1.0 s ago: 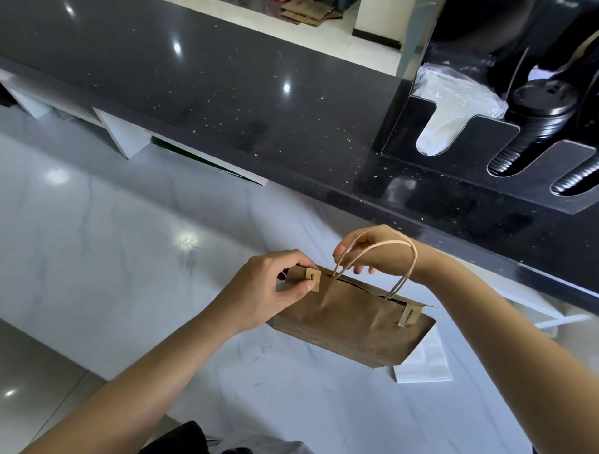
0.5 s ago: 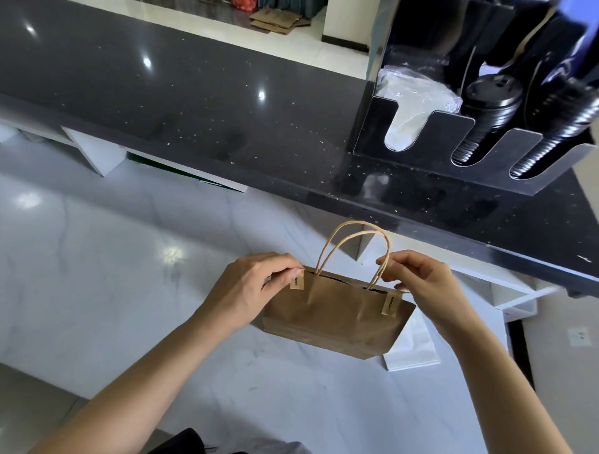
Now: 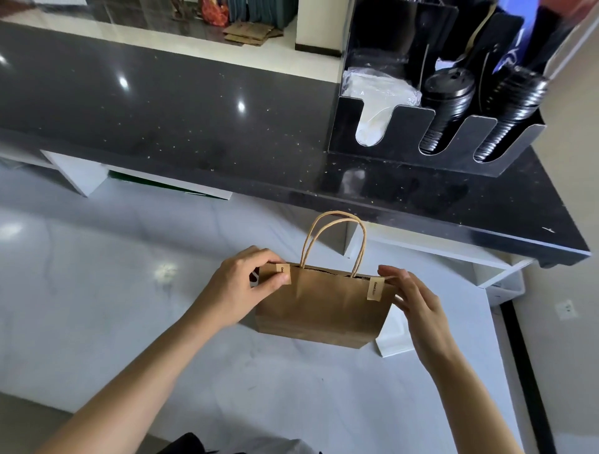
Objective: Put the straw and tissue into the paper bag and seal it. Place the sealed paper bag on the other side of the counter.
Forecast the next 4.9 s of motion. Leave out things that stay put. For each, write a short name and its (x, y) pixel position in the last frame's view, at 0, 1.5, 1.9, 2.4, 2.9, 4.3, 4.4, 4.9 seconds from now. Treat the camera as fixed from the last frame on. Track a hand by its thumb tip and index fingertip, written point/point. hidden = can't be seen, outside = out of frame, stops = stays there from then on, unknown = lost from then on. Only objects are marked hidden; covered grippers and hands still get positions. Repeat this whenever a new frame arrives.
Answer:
brown paper bag with handles: (323, 306) (212, 319) outside outside outside outside outside outside
left hand: (284, 278)/(284, 265) (173, 387)/(124, 330) outside unknown
right hand: (404, 273)/(381, 272) (275, 348)/(292, 289) (16, 425)/(55, 333) outside outside outside outside outside

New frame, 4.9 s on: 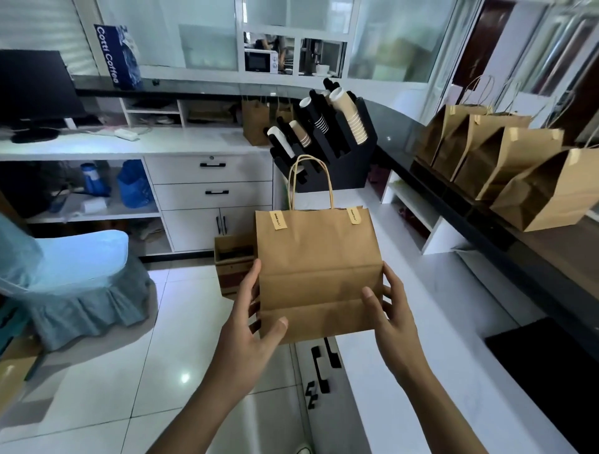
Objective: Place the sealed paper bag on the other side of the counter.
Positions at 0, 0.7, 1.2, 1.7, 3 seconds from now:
brown paper bag with handles: (319, 274) (385, 186) (504, 186) (577, 208) outside
left hand: (284, 319)/(260, 262) (363, 216)/(352, 175) (460, 226)/(466, 183) (533, 245)/(554, 203) (598, 263)/outside
right hand: (371, 289)/(382, 260) (431, 194)/(437, 187) (562, 199)/(575, 196) outside outside

